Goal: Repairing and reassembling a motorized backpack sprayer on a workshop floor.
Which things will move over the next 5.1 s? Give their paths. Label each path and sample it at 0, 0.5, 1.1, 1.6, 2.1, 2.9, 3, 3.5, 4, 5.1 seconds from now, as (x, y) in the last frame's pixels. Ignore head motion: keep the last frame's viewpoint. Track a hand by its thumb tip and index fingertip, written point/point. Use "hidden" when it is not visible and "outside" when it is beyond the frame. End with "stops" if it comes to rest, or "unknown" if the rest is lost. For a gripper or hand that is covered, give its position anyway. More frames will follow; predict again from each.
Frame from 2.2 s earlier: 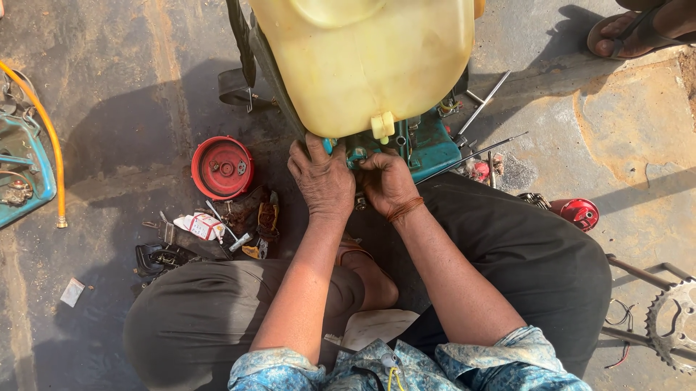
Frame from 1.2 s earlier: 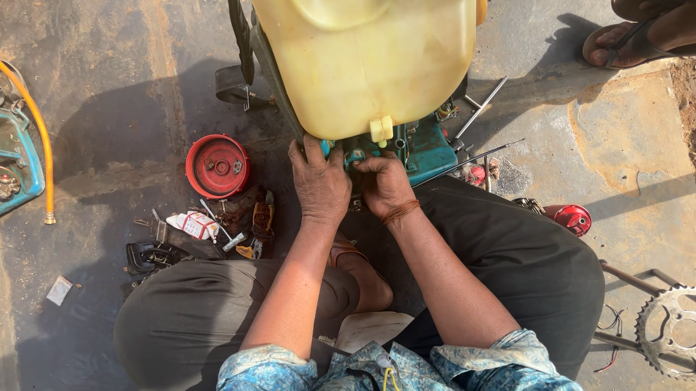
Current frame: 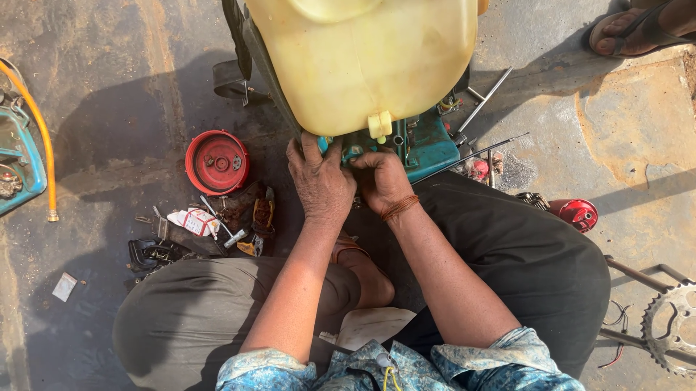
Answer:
yellow backpack sprayer with teal base: (364, 67) (367, 67) (367, 67) (368, 65) (367, 67) (370, 65) (370, 67) (373, 66) (372, 64) (379, 61)
left hand: (338, 168)/(335, 137) (341, 169)/(337, 138) (343, 169)/(335, 137) (344, 166)/(338, 138) (346, 168)/(334, 139) (349, 171)/(334, 139) (349, 170)/(334, 138) (350, 171)/(340, 139) (351, 171)/(339, 139) (356, 169)/(342, 132)

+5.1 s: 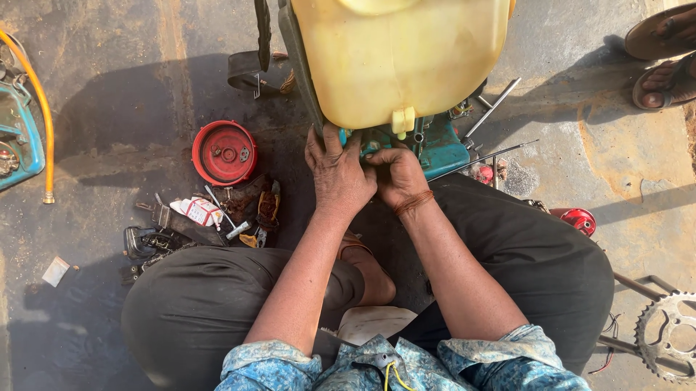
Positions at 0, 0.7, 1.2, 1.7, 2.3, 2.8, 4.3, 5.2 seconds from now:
yellow backpack sprayer with teal base: (396, 63) outside outside outside (370, 13) (363, 13) outside outside
left hand: (366, 167)/(355, 130) (357, 165)/(345, 142) (367, 175)/(355, 153) (370, 165)/(360, 139) (363, 167)/(353, 136) (364, 162)/(351, 134) (368, 173)/(356, 145) (373, 175)/(354, 146)
right hand: (373, 157)/(373, 148) (372, 152)/(363, 148) (382, 156)/(376, 153) (377, 155)/(367, 135) (370, 158)/(366, 146) (372, 161)/(367, 149) (382, 163)/(383, 129) (381, 163)/(386, 132)

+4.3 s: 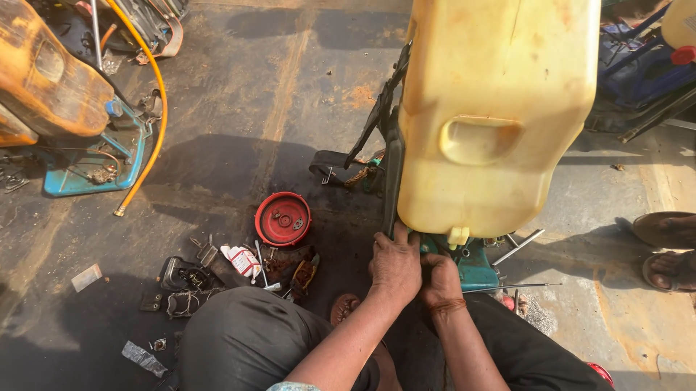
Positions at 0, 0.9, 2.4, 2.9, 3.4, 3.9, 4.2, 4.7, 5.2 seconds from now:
yellow backpack sprayer with teal base: (484, 139) (472, 140) (460, 134) (443, 139) (455, 139) (467, 138) (474, 137) (483, 129) (481, 132)
long steel T-handle socket wrench: (518, 248) (518, 248) (518, 248) (517, 242) (589, 222) (536, 332) (499, 314) (479, 292) (466, 313)
left hand: (408, 266)/(404, 239) (413, 268)/(403, 239) (460, 250)/(437, 223) (422, 222)/(424, 237) (410, 227)/(415, 234) (418, 226)/(428, 224) (418, 224)/(432, 222) stops
right hand: (421, 261)/(426, 233) (420, 261)/(427, 236) (555, 230)/(555, 227) (514, 223)/(518, 227) (610, 219)/(611, 212) (580, 390)/(578, 360) (509, 341)/(510, 317) (496, 336)/(470, 288) (491, 366)/(455, 319)

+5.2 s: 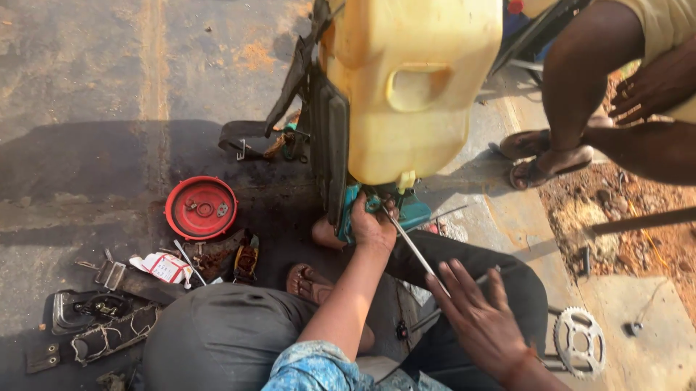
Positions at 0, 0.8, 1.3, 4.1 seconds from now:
yellow backpack sprayer with teal base: (408, 98) (411, 99) (415, 101) (452, 69)
long steel T-handle socket wrench: (431, 272) (440, 269) (397, 268) (427, 258)
left hand: (361, 192)/(375, 190) (359, 195)/(370, 189) (341, 196)/(375, 189) (408, 187)/(418, 186)
right hand: (465, 311)/(436, 280) (451, 293)/(449, 270) (413, 312)/(402, 273) (454, 307)/(429, 282)

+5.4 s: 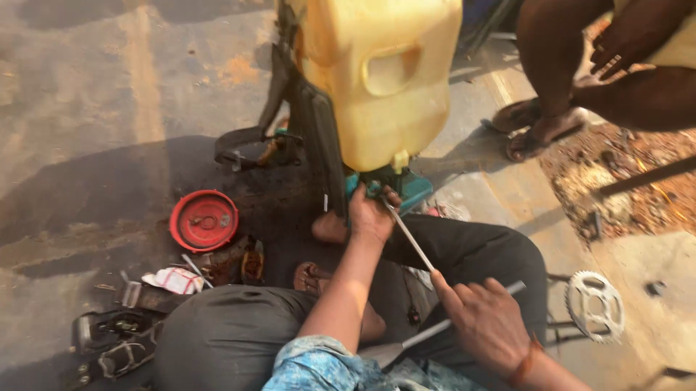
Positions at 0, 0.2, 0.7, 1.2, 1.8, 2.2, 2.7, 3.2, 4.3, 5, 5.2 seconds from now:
yellow backpack sprayer with teal base: (381, 87) (428, 75) (376, 81) (378, 90) (361, 93) (360, 91) (376, 90) (376, 98) (383, 92) stops
long steel T-handle socket wrench: (426, 261) (463, 248) (416, 262) (415, 259) (494, 195) (447, 201) stops
small metal fastener: hidden hidden (166, 219) (166, 219) (166, 219) (166, 219) hidden hidden (398, 193) (399, 192) (404, 195)
left hand: (361, 184)/(377, 187) (373, 176)/(385, 180) (346, 177)/(361, 181) (350, 178)/(362, 182) (359, 188)/(363, 194) (347, 182)/(348, 185) (209, 141)/(216, 147) (181, 233)/(184, 211) (395, 194)/(393, 190) (395, 192)/(391, 191) (400, 194)/(391, 193)
right hand: (452, 312)/(429, 269) (468, 311)/(452, 276) (431, 312)/(436, 258) (420, 292)/(420, 262) (499, 216)/(492, 211) (467, 224)/(462, 218) (383, 202)/(375, 187) (401, 201)/(391, 190) (387, 203)/(374, 199) stops

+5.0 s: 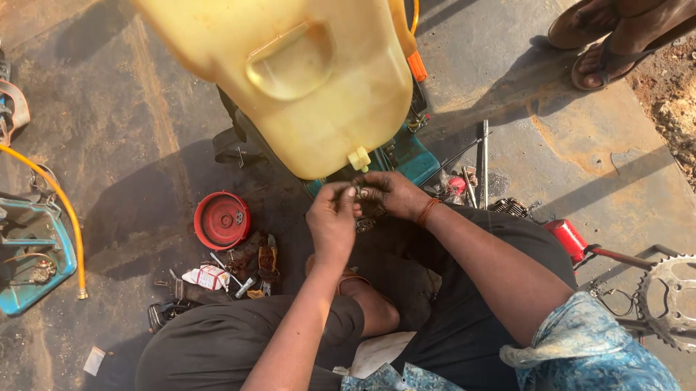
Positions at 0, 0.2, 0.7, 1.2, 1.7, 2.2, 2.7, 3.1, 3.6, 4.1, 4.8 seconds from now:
yellow backpack sprayer with teal base: (310, 81) (307, 78) (308, 81) (310, 80) (313, 74) (308, 80) (311, 82) (298, 75) (275, 78) (274, 78) (272, 65)
left hand: (355, 191)/(353, 189) (362, 192)/(353, 191) (354, 194)/(337, 179) (356, 195)/(340, 178) (348, 202)/(342, 178) (349, 200)/(338, 177) (345, 202)/(339, 179) (318, 198)/(308, 180) (327, 182)/(299, 177) (312, 170)/(298, 179) (312, 177)/(299, 184)
right hand: (360, 195)/(353, 187) (360, 195)/(351, 188) (368, 182)/(359, 177) (367, 181)/(360, 172) (369, 176)/(364, 174) (361, 184)/(366, 173) (360, 178)/(370, 180) (343, 187)/(358, 188) (530, 187)/(526, 186) (561, 228)/(558, 221) (610, 209)/(603, 195)

